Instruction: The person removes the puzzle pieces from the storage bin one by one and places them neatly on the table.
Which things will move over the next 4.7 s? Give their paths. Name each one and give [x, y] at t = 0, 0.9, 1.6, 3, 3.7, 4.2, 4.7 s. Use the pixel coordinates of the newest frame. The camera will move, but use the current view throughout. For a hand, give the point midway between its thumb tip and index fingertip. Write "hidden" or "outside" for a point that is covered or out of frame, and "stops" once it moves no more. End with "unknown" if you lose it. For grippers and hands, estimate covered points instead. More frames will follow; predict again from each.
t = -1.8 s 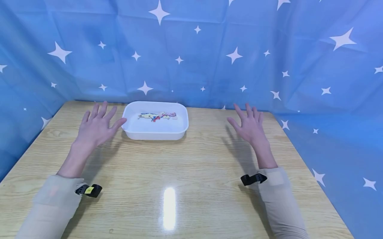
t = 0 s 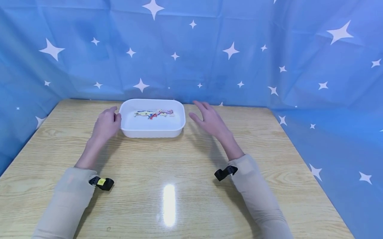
white plastic storage bin: [152, 119] [158, 124] stops
curved purple puzzle piece: [169, 112] [169, 112] [171, 117] [169, 108] [191, 103] [200, 119] [202, 120]
left hand: [121, 110] [131, 119] [132, 122] stops
right hand: [196, 107] [178, 112] [177, 119] [177, 112] [197, 109] [207, 123] [210, 123]

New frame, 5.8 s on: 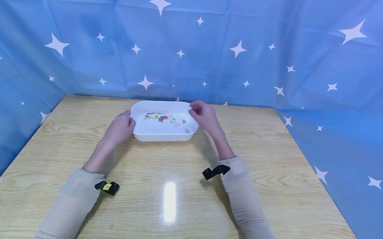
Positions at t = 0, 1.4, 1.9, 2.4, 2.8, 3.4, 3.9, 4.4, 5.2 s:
pale yellow puzzle piece: [173, 120] [173, 120] [169, 121] [170, 115] [179, 109] [205, 113] [214, 122] [217, 124] [217, 124]
right hand: [195, 109] [178, 119] [175, 120] [173, 113] [182, 108] [212, 110] [221, 118] [224, 122] [217, 109]

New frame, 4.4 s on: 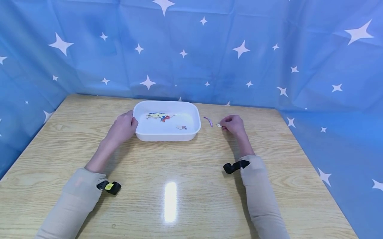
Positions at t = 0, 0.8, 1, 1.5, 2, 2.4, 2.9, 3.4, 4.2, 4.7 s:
right hand: [226, 122] [220, 110] [213, 107] [193, 108] [185, 114] [185, 124] [175, 120] stops

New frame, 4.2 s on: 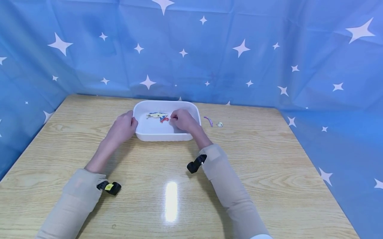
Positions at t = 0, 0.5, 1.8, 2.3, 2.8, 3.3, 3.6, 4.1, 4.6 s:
small pink puzzle piece: [172, 119] [168, 119] [197, 109] [217, 118] [226, 122] stops
right hand: [175, 120] [173, 119] [204, 108] [222, 114] [233, 122] [236, 122] [231, 116] [210, 109] [186, 117]

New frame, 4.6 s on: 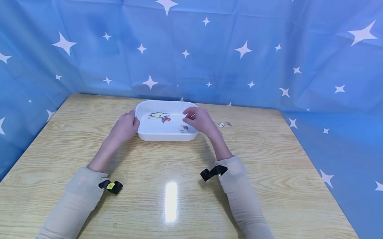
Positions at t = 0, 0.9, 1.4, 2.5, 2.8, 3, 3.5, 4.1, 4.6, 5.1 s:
small purple and white puzzle piece: [186, 127] [181, 127] [179, 126] [186, 114] [198, 114] [205, 114] [226, 117] [235, 125] [235, 124] hidden
right hand: [188, 117] [184, 126] [183, 127] [192, 113] [204, 112] [212, 112] [232, 117] [243, 124] [242, 123] [227, 114]

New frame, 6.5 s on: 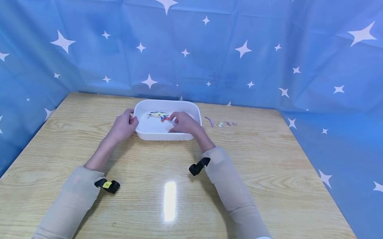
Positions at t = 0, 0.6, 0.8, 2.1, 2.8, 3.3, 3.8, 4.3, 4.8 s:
small white puzzle piece: [169, 127] [168, 129] [168, 127] [171, 119] [188, 114] [216, 114] [237, 120] [241, 124] [241, 124]
right hand: [174, 126] [175, 129] [171, 128] [175, 120] [192, 113] [220, 113] [242, 120] [247, 126] [249, 124]

